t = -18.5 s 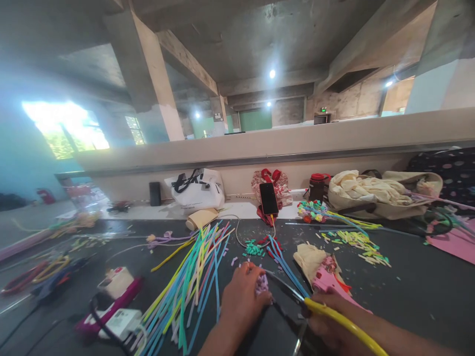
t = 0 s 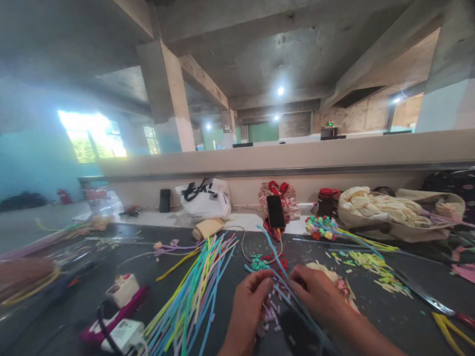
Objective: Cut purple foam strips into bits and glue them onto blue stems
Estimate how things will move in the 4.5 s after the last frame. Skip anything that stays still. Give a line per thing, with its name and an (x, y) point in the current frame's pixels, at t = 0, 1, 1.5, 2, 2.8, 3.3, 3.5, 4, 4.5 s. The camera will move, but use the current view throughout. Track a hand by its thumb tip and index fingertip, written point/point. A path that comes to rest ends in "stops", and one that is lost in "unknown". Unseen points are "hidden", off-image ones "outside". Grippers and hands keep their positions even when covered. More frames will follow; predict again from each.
small bunch of blue stems: (291, 289) (270, 297) (260, 293) (264, 291) (266, 311) (256, 317) (252, 316) (248, 331) (234, 338)
left hand: (274, 279)/(274, 276) (259, 265)/(261, 286) (262, 241)/(270, 255) (273, 243)/(274, 258) (279, 264)/(287, 274) (249, 300)/(247, 313) (240, 327)/(241, 328) (240, 312)/(239, 330) (230, 323)/(225, 348)
right hand: (293, 282)/(294, 292) (254, 259)/(246, 256) (263, 222)/(265, 229) (270, 231)/(266, 231) (273, 244)/(272, 246) (285, 314)/(276, 319) (284, 311)/(277, 316) (273, 308)/(264, 311) (246, 303)/(248, 307)

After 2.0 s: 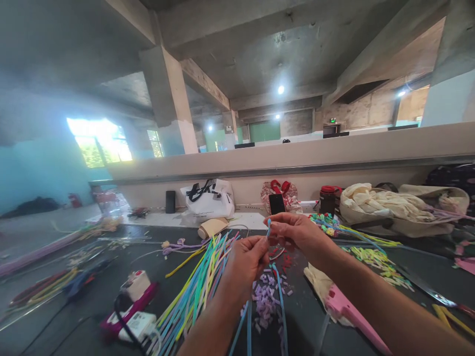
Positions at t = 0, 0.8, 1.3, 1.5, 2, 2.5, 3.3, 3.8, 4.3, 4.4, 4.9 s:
small bunch of blue stems: (266, 282) (268, 300) (260, 308) (257, 308) (252, 321) (239, 327) (215, 308) (213, 306) (219, 304) (221, 306) (225, 301)
pile of purple foam bits: (266, 299) (266, 299) (266, 299) (266, 299) (266, 299) (266, 299) (266, 299) (266, 299) (252, 290) (258, 290) (270, 284)
left hand: (273, 237)/(274, 252) (280, 258)/(287, 267) (252, 292)/(251, 304) (245, 318)/(246, 319) (244, 304)/(244, 320) (235, 314)/(231, 336) (216, 309)/(215, 323) (213, 327)/(212, 326) (212, 323)/(209, 315) (215, 314)/(209, 306) (222, 323)/(221, 315)
right hand: (270, 226)/(267, 226) (274, 239)/(273, 241) (287, 306)/(279, 310) (286, 303)/(280, 308) (276, 300)/(267, 302) (250, 296)/(252, 299) (228, 338)/(230, 326) (220, 314)/(222, 308) (266, 302)/(265, 300) (273, 302)/(270, 301) (273, 313)/(272, 316)

